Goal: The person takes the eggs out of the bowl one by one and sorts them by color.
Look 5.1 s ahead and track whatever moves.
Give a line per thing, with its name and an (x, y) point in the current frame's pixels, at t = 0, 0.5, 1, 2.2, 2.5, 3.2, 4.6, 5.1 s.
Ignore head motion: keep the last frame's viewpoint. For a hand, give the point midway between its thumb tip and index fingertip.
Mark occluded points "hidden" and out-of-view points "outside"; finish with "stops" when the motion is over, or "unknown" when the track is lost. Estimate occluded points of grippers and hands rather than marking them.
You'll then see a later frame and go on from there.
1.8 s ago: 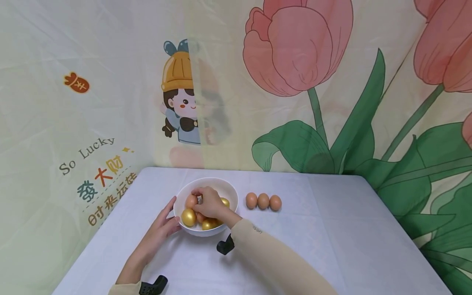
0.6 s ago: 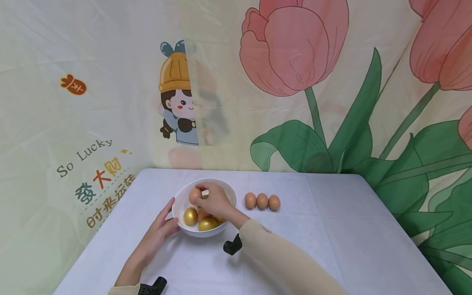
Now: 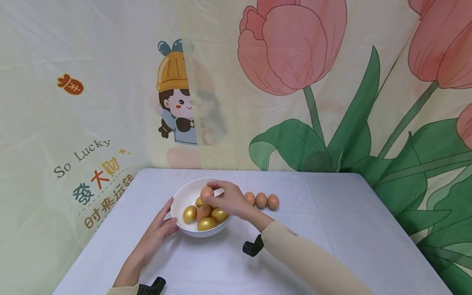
brown egg: (207, 194) (224, 194) (245, 191) (288, 196) (289, 198) (286, 202) stops
right hand: (202, 192) (220, 193) (243, 189) (287, 193) (288, 196) (284, 199) (283, 199) (288, 193)

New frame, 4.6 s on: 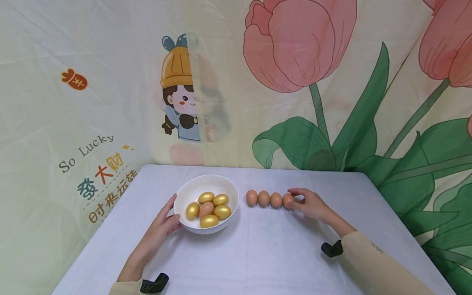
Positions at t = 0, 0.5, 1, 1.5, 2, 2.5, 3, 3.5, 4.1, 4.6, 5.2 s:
brown egg: (206, 209) (206, 209) (206, 209) (206, 209) (206, 209) (206, 209) (203, 208) (202, 206) (199, 207) (199, 204) (205, 204)
right hand: (286, 198) (291, 192) (268, 192) (239, 195) (216, 199) (204, 202) (198, 206) (195, 207) (195, 208) (194, 205) (200, 206)

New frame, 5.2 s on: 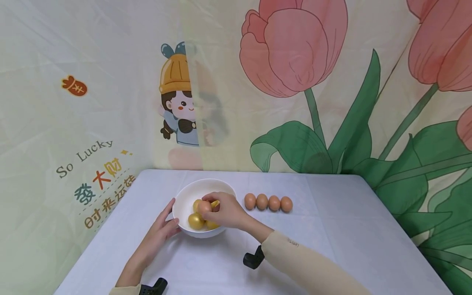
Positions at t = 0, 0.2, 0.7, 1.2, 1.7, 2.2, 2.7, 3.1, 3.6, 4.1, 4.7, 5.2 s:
brown egg: (204, 207) (211, 206) (234, 201) (270, 201) (295, 200) (302, 201) (299, 204) stops
right hand: (199, 209) (206, 209) (231, 203) (267, 203) (294, 201) (300, 202) (297, 205) (296, 206) (297, 206) (296, 205) (298, 206) (286, 201)

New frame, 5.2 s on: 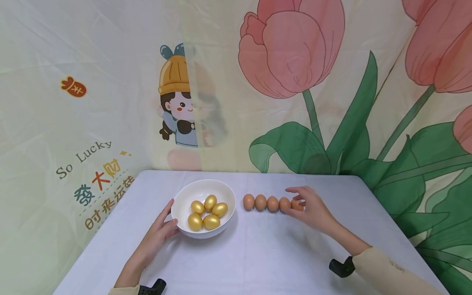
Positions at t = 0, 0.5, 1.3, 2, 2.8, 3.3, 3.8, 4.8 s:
golden egg: (197, 207) (197, 207) (197, 207) (197, 207) (189, 206) (187, 203) (198, 197) (244, 214)
right hand: (285, 202) (249, 199) (213, 199) (197, 205) (185, 207) (182, 205) (193, 197) (240, 215)

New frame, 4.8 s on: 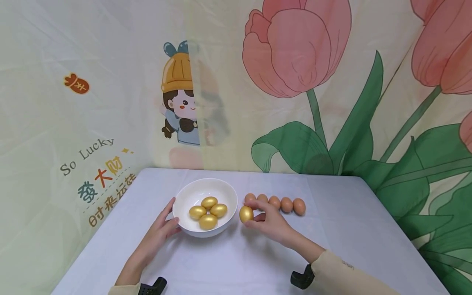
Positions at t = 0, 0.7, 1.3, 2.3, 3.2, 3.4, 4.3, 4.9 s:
right hand: (242, 215) (249, 218) (248, 217) (248, 216) (251, 218) (254, 217) (225, 202) (200, 202)

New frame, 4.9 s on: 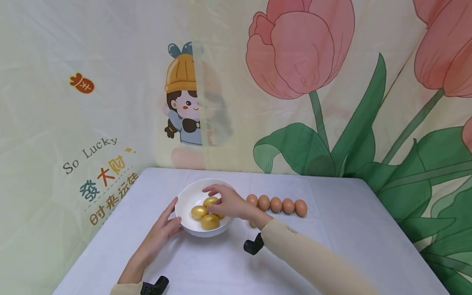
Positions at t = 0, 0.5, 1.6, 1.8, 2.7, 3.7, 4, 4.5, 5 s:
golden egg: (199, 213) (199, 213) (191, 210) (190, 210) (218, 195) (261, 201) (265, 205) (268, 211) (268, 216)
right hand: (202, 202) (195, 206) (187, 210) (187, 210) (215, 198) (259, 202) (265, 206) (267, 212) (265, 217)

